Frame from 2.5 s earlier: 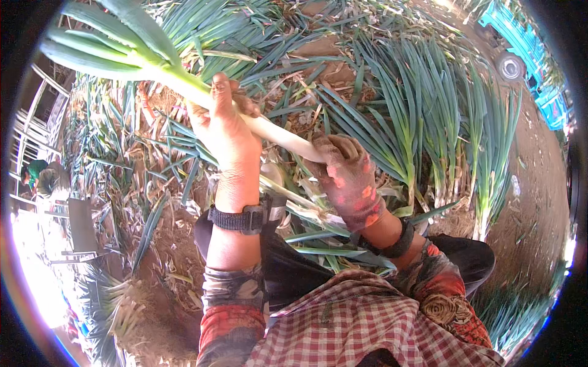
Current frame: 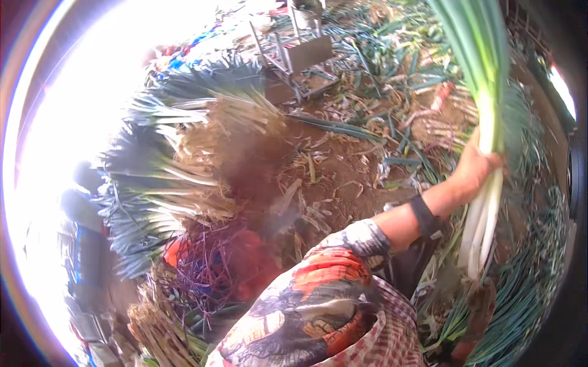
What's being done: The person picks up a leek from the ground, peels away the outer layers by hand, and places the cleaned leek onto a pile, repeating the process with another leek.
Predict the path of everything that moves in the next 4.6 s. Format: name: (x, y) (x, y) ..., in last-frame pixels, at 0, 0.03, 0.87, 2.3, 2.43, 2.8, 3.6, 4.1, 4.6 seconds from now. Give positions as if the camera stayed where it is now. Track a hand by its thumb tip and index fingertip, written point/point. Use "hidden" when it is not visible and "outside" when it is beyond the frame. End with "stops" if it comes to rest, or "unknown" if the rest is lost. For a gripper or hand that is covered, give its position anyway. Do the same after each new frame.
peeled leek: (490, 128) (477, 117) hidden hidden hidden hidden hidden hidden hidden
bunch of peeled leeks: (489, 133) (476, 121) (156, 171) hidden hidden hidden hidden hidden hidden
leek with bushy roots: hidden hidden hidden (465, 314) (485, 297) (524, 234) (525, 254) (518, 218) (523, 220)
left hand: (501, 166)/(498, 132) (493, 151)/(487, 115) (169, 166)/(173, 167) (506, 262)/(500, 266) (503, 256)/(497, 256) (516, 238)/(508, 237) (511, 249)/(511, 238) (523, 213)/(518, 218) (516, 223)/(517, 230)
right hand: (486, 291)/(487, 279) (487, 290)/(485, 279) (471, 267)/(468, 259) (433, 323)/(430, 325) (454, 304)/(454, 303) (483, 268)/(479, 268) (485, 296)/(491, 299) (468, 279)/(480, 274) (479, 292)/(480, 273)

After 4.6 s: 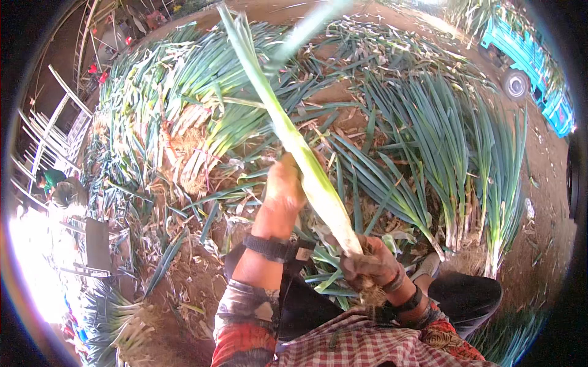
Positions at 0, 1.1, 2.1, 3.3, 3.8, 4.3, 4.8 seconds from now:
leek with bushy roots: (294, 142) (262, 169) (244, 157) (247, 171) (245, 177) (251, 174) (239, 176)
left hand: (298, 149)/(309, 148) (234, 133)/(252, 136) (237, 126)/(238, 132) (221, 132)/(226, 146) (207, 141)/(210, 157) (216, 137)/(217, 154) (203, 138)/(205, 156)
right hand: (349, 265)/(332, 238) (329, 244)/(322, 231) (304, 201)/(309, 195) (335, 211)/(341, 204) (390, 201)/(391, 189) (357, 222)/(350, 215) (389, 214)/(393, 194)

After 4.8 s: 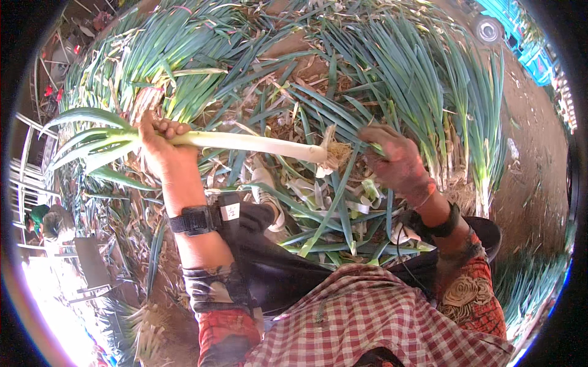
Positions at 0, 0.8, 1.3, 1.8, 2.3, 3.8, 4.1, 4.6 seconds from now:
leek with bushy roots: (188, 139) (192, 135) (191, 140) (208, 138) (183, 157) (254, 208) stops
thick leek with fanned leaves: (354, 127) (354, 127) (354, 127) (354, 127) (354, 127) (316, 89) (252, 91) (250, 82)
left hand: (149, 109)/(154, 127) (156, 105)/(161, 124) (151, 104)/(162, 129) (199, 101)/(200, 114) (160, 125)/(137, 127) (305, 121)/(296, 121) (250, 94)/(252, 91) (254, 104)/(256, 96)
right hand: (366, 156)/(368, 133) (327, 169)/(321, 150) (349, 153)/(345, 153) (285, 185)/(272, 153) (281, 220)/(284, 219) (332, 146)/(330, 149) (319, 178)/(327, 157) (321, 190)/(317, 186)

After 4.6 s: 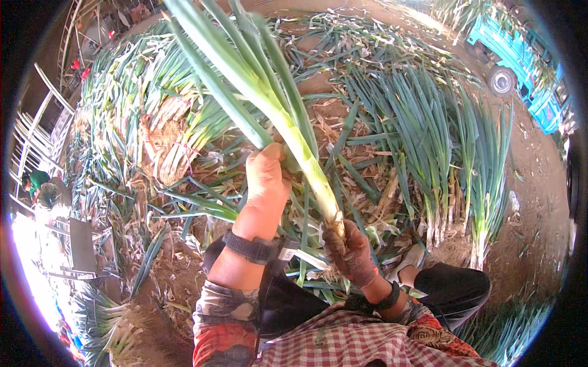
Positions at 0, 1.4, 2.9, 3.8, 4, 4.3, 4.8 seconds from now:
thick leek with fanned leaves: (287, 128) (311, 125) (256, 146) (239, 161) (236, 161) (225, 158) (213, 161)
left hand: (283, 146)/(285, 138) (267, 103)/(306, 101) (248, 109)/(256, 107) (231, 114)/(230, 114) (224, 112)/(227, 113) (221, 113)/(221, 110) (185, 121)/(187, 129)
right hand: (330, 231)/(326, 227) (348, 224)/(332, 246) (292, 196)/(292, 181) (318, 215)/(330, 195) (311, 198)/(323, 176) (310, 191)/(316, 182) (393, 180)/(381, 179)

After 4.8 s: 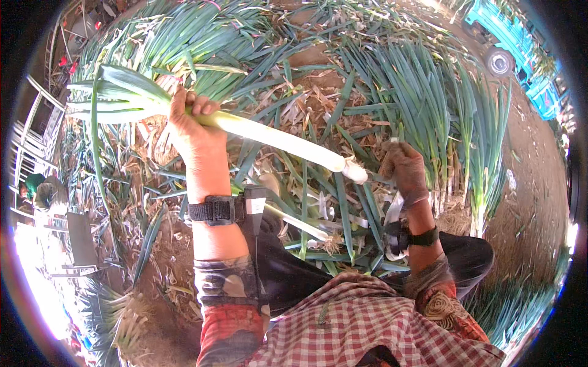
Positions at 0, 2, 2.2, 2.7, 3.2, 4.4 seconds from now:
thick leek with fanned leaves: (211, 117) (215, 109) (216, 110) (218, 103) (222, 135) (256, 205)
left hand: (180, 85)/(182, 95) (191, 76)/(198, 81) (200, 75)/(203, 83) (224, 81)/(221, 91) (180, 109)/(168, 104) (262, 123)/(252, 117)
right hand: (395, 143)/(383, 143) (303, 185)/(319, 174) (306, 188)/(323, 184) (376, 160)/(388, 133) (301, 195)/(299, 178) (384, 174)/(390, 171)

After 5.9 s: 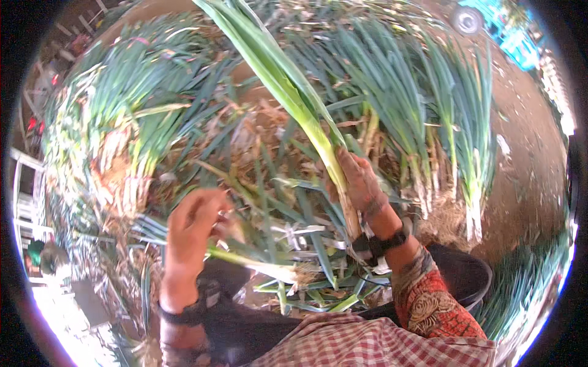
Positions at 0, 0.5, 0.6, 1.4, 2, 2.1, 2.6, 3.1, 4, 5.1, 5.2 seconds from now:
leek with curved stalk: (308, 124) (135, 224) (147, 231) (172, 218) (175, 202) (174, 192) (169, 195) (169, 188) (145, 194) (131, 214) (132, 213)
left hand: (214, 201)/(221, 196) (107, 204)/(128, 171) (131, 214)/(154, 185) (164, 194)/(181, 180) (165, 163)/(166, 165) (152, 162)/(152, 163) (162, 171)/(166, 164) (166, 161)/(167, 158) (116, 170)/(116, 172) (114, 181)/(124, 182) (114, 182)/(123, 185)
right hand: (343, 148)/(330, 164) (312, 229)/(317, 220) (325, 231)/(326, 220) (195, 252)/(191, 234) (304, 292)/(318, 293) (331, 275)/(341, 271) (204, 234)/(203, 207) (220, 234)/(213, 230) (271, 240)/(269, 207) (205, 250)/(194, 230) (208, 247)/(202, 232)

